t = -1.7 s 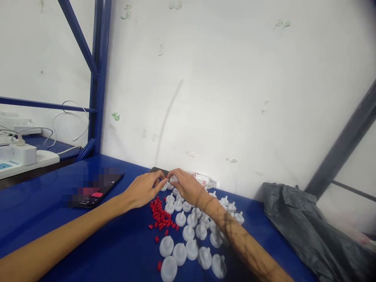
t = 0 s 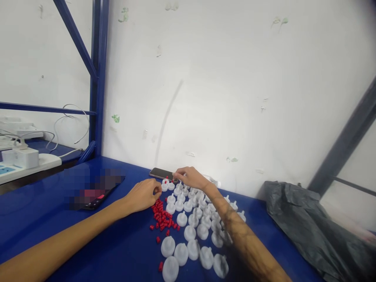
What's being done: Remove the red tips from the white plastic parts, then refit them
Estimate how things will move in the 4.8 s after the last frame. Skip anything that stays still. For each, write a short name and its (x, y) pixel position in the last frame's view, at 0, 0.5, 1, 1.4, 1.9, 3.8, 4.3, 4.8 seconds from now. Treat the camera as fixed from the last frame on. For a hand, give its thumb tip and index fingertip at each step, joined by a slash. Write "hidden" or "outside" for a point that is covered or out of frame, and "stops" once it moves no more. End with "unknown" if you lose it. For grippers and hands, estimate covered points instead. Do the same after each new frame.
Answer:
white plastic nozzle cap: (176, 179) (176, 172) (164, 176) (182, 169) hidden hidden hidden hidden
white plastic nozzle cap: (164, 186) (164, 186) (164, 186) (164, 186) (164, 186) (160, 174) (158, 170) (167, 171)
left hand: (158, 192)/(159, 195) (161, 183)/(161, 186) (161, 177)/(163, 182) (161, 175)/(155, 188) (157, 189)/(158, 192) (160, 174)/(155, 182) (155, 167)/(147, 179) unknown
right hand: (174, 175)/(174, 181) (174, 175)/(170, 172) (165, 184)/(154, 171) (180, 171)/(175, 167) (173, 181)/(173, 181) (163, 176)/(153, 170) (162, 172)/(153, 168) (170, 168)/(160, 164)

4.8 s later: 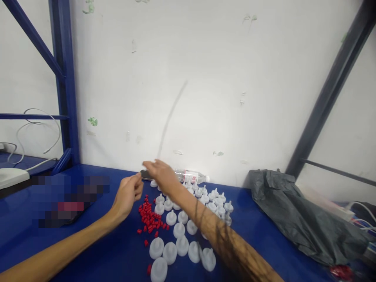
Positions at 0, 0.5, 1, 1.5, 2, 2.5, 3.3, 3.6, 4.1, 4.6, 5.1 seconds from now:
white plastic nozzle cap: (153, 173) (161, 173) hidden hidden hidden hidden hidden hidden hidden hidden hidden
white plastic nozzle cap: hidden hidden hidden hidden (151, 181) (149, 180) (155, 174) (170, 166) (160, 184) hidden hidden
right hand: (156, 170)/(145, 166) (154, 175)/(154, 175) (149, 191)/(153, 188) (152, 181)/(152, 186) (149, 186)/(146, 178) (148, 184)/(142, 176) (158, 174)/(149, 171) (167, 169)/(166, 168) (152, 185)/(155, 185) (198, 169)/(198, 173) (236, 188)/(236, 194)

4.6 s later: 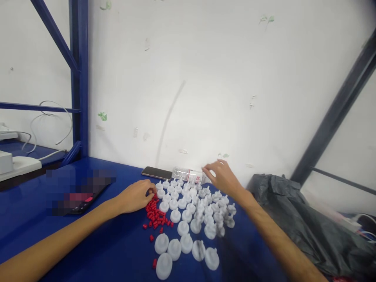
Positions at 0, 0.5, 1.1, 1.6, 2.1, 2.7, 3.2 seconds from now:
left hand: (151, 194)/(156, 196) (153, 181)/(152, 190) (151, 183)/(147, 192) stops
right hand: (204, 169)/(203, 174) (240, 191)/(239, 197) (229, 196)/(228, 198) stops

